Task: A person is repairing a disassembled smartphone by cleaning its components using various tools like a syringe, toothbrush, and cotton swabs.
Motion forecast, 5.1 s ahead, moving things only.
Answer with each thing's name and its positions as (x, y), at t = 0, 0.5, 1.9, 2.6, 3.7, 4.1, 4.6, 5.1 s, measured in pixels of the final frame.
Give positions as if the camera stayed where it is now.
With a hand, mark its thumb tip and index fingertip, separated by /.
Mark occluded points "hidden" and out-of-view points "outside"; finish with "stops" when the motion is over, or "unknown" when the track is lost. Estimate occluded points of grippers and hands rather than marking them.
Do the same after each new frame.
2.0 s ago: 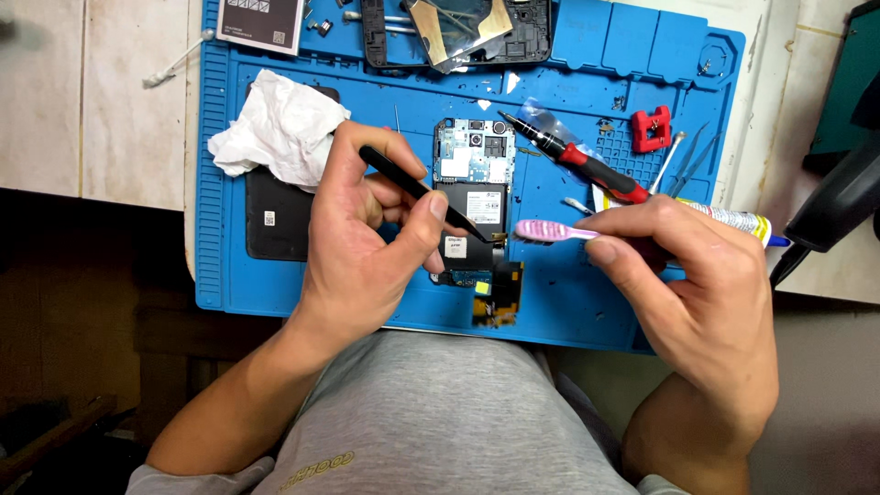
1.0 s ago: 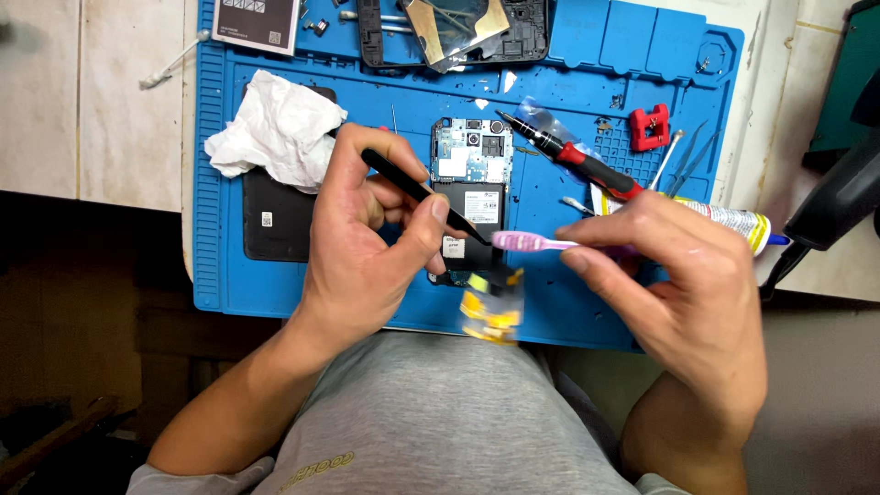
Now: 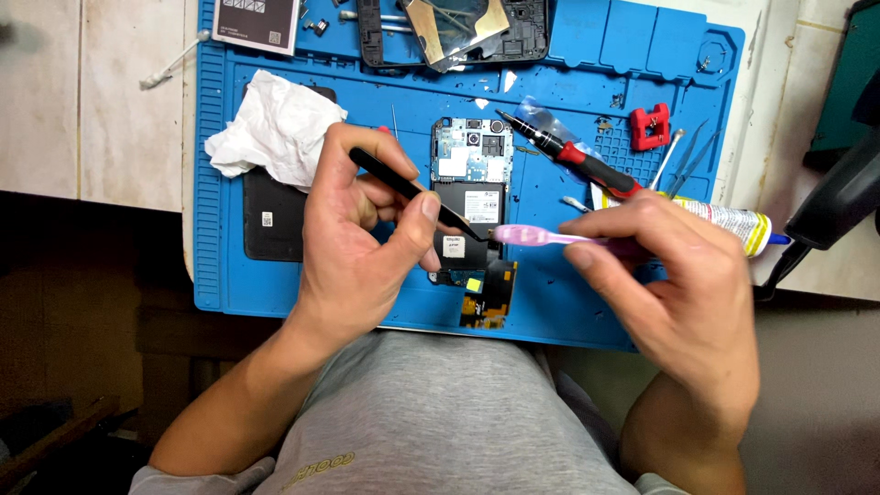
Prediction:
purple and white toothbrush: (591, 243) (589, 245) (598, 268) (629, 261) (607, 261) (577, 271) (589, 262) (569, 244)
black tweezers: (415, 193) (414, 194) (430, 197) (403, 203) (456, 228) (481, 199) stops
black and gold flex cable board: (490, 292) (482, 297) (498, 293) (513, 290) (495, 284) (481, 295) (488, 301) (478, 288)
left hand: (436, 197)/(404, 173) (433, 197)/(400, 176) (444, 197)/(412, 177) (421, 215)/(397, 176) (448, 249)/(461, 248) (495, 244)/(484, 250) (498, 254)/(484, 260) (492, 239)/(481, 242)
right hand: (570, 244)/(573, 236) (563, 246)/(566, 243) (532, 249)/(543, 275) (545, 244)/(555, 274) (529, 242)/(535, 270) (512, 252)/(525, 279) (518, 243)/(522, 261) (600, 253)/(579, 244)

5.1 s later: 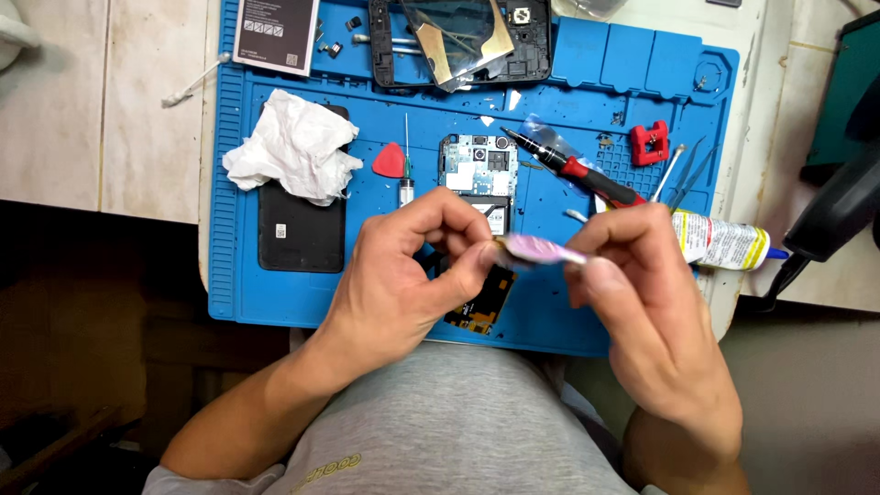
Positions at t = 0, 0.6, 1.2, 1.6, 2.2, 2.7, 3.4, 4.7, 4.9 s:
purple and white toothbrush: (571, 256) (566, 242) (564, 244) (560, 252) (556, 257) (676, 206) (547, 241) (524, 217) (524, 217)
black and gold flex cable board: (483, 298) (478, 293) (475, 285) (478, 293) (471, 296) (439, 256) (371, 289) (306, 320) (233, 328)
crumpled white tissue: (293, 147) (293, 147) (293, 147) (293, 147) (293, 147) (293, 147) (293, 147) (262, 139) (305, 121)
left hand: (497, 251)/(486, 254) (487, 242)/(478, 248) (478, 236)/(471, 240) (483, 245)/(477, 247) (475, 248)/(467, 252) (426, 221)/(425, 223) (362, 251)/(355, 251) (294, 296)/(304, 306) (248, 317)/(274, 323)
right hand: (600, 265)/(581, 256) (581, 251)/(584, 254) (579, 257)/(585, 250) (571, 262)/(574, 253) (569, 266)/(568, 259) (689, 222)/(699, 217) (546, 222)/(550, 210) (318, 167)/(305, 149) (366, 147)/(339, 140)

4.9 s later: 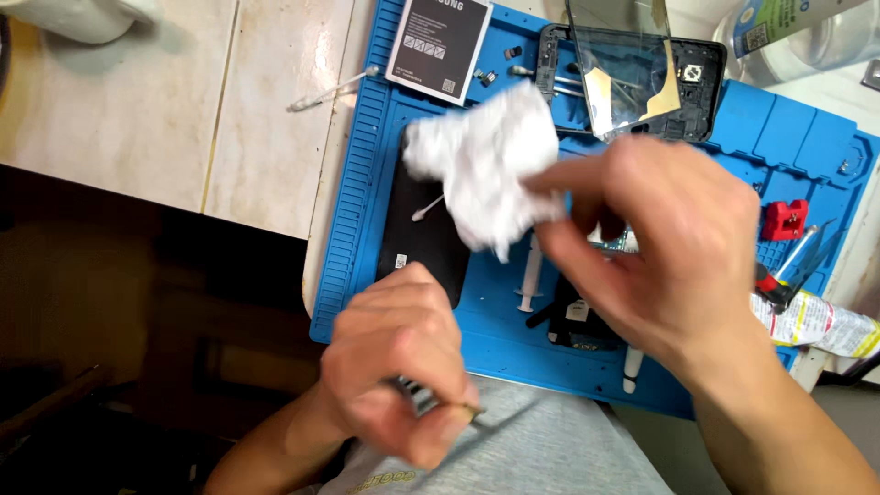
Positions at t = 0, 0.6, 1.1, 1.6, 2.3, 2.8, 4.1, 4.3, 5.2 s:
black and gold flex cable board: (437, 403) (477, 377) (481, 382) (462, 427) (454, 361) (424, 362) (658, 390) (656, 396) (644, 384)
crumpled white tissue: (488, 165) (429, 273) (429, 273) (429, 273) (433, 265) (429, 276) (445, 253) stops
white cotton swab: (432, 205) (432, 205) (425, 211) (472, 203) hidden hidden (745, 362) (743, 364) (740, 350)
left hand: (472, 403)/(467, 394) (471, 347)/(457, 349) (476, 354)/(469, 353) (473, 398)/(462, 403) (443, 319)/(433, 323) (415, 308)/(401, 312) (661, 348)/(646, 350) (659, 352)/(647, 354) (654, 343)/(630, 344)
right hand: (546, 200)/(530, 194) (487, 273)/(487, 264) (450, 199)/(456, 206) (483, 186)/(499, 193) (453, 299)/(466, 280) (453, 290)/(467, 279) (674, 349)/(673, 345) (674, 354)/(668, 344) (730, 342)/(701, 337)

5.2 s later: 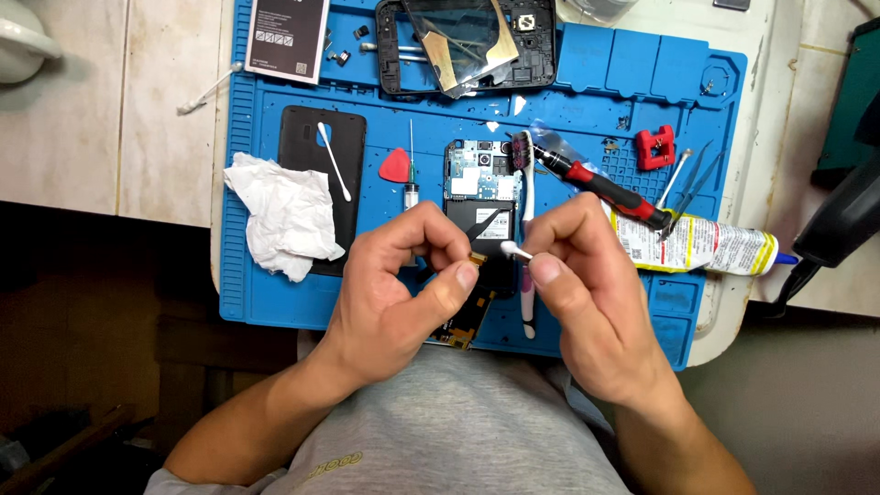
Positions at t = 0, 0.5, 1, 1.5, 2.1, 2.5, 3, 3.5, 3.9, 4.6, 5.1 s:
black and gold flex cable board: (470, 308) (471, 311) (471, 310) (472, 308) (477, 307) (477, 305) (478, 307) (480, 307) (481, 310) (484, 313) (492, 313)
white cotton swab: (524, 254) (529, 268) (541, 260) (542, 259) (538, 260) (545, 266) (537, 270) (531, 267) (536, 267) (537, 270) (547, 257)
left hand: (471, 267)/(458, 274) (476, 267)/(463, 274) (474, 267)/(463, 272) (475, 267)/(462, 272) (480, 266)/(466, 272) (479, 265)/(466, 271) (478, 267)/(465, 270) (476, 270)/(465, 271) (478, 271)/(466, 275) (484, 275)/(471, 278) (492, 279)/(480, 281)
right hand: (542, 256)/(533, 262) (517, 270)/(530, 273) (535, 262)/(539, 262) (534, 262)/(543, 260) (541, 262)/(537, 264) (538, 257)/(545, 271) (529, 264)/(534, 272) (521, 264)/(528, 264) (527, 262)/(533, 266) (525, 265)/(533, 267) (511, 266)/(521, 269)

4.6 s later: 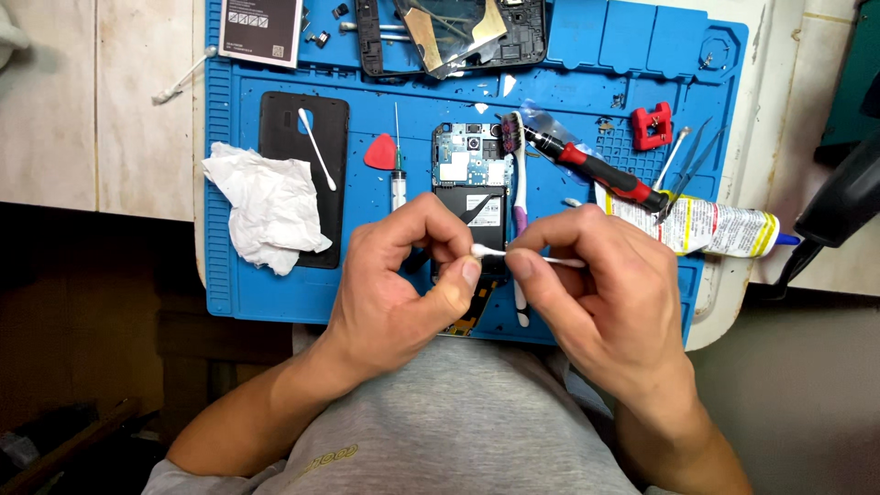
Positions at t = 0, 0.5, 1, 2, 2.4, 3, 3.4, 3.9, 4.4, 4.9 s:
black and gold flex cable board: (474, 302) (482, 302) (488, 290) (491, 286) (485, 271) (493, 270) (504, 266) (493, 255) (498, 240) (496, 251)
white cotton swab: (528, 257) (538, 243) (547, 232) (548, 225) (562, 228) (578, 223) (585, 233) (580, 253) (560, 258) (551, 261)
left hand: (473, 264)/(460, 267) (481, 267)/(469, 270) (439, 223)/(458, 248) (454, 229)/(477, 239) (506, 292)/(491, 239) (420, 276)/(477, 247) (486, 258)/(477, 253) (467, 266)/(487, 272) (494, 247)/(500, 249) (497, 255)/(513, 261)
right hand: (515, 252)/(524, 254) (501, 254)/(512, 257) (530, 238)/(529, 248) (533, 235)/(531, 243) (542, 240)/(543, 238) (559, 235)/(556, 228) (556, 251)/(564, 241) (543, 275)/(549, 260) (530, 275)/(537, 264) (520, 279)/(528, 269)

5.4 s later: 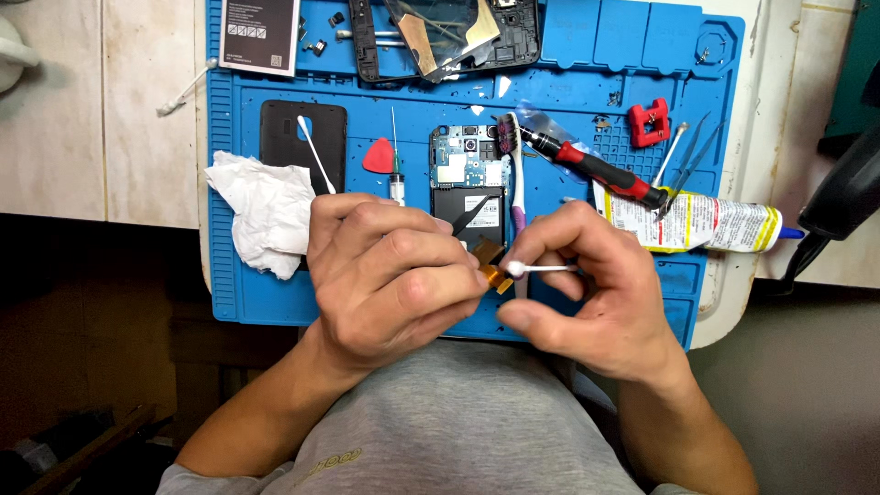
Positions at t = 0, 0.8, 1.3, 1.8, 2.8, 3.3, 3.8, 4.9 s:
black and gold flex cable board: (488, 258) (510, 288) (486, 291) (492, 298) (489, 302) (483, 302) (447, 285) (414, 271)
white cotton swab: (543, 268) (558, 243) (540, 265) (538, 261) (542, 260) (549, 256) (498, 251) (469, 244)
left hand: (480, 267)/(480, 274) (514, 278)/(495, 275) (481, 256)/(473, 256) (488, 269)/(474, 272) (484, 270)/(477, 274) (481, 269)/(470, 274) (433, 245)/(427, 253) (394, 236)/(388, 244)
right hand: (502, 305)/(517, 262) (520, 257)/(534, 252) (537, 266)/(538, 266) (522, 264)/(533, 264) (529, 260)/(537, 256) (528, 256)/(545, 262) (489, 245)/(506, 244) (486, 268)/(540, 275)

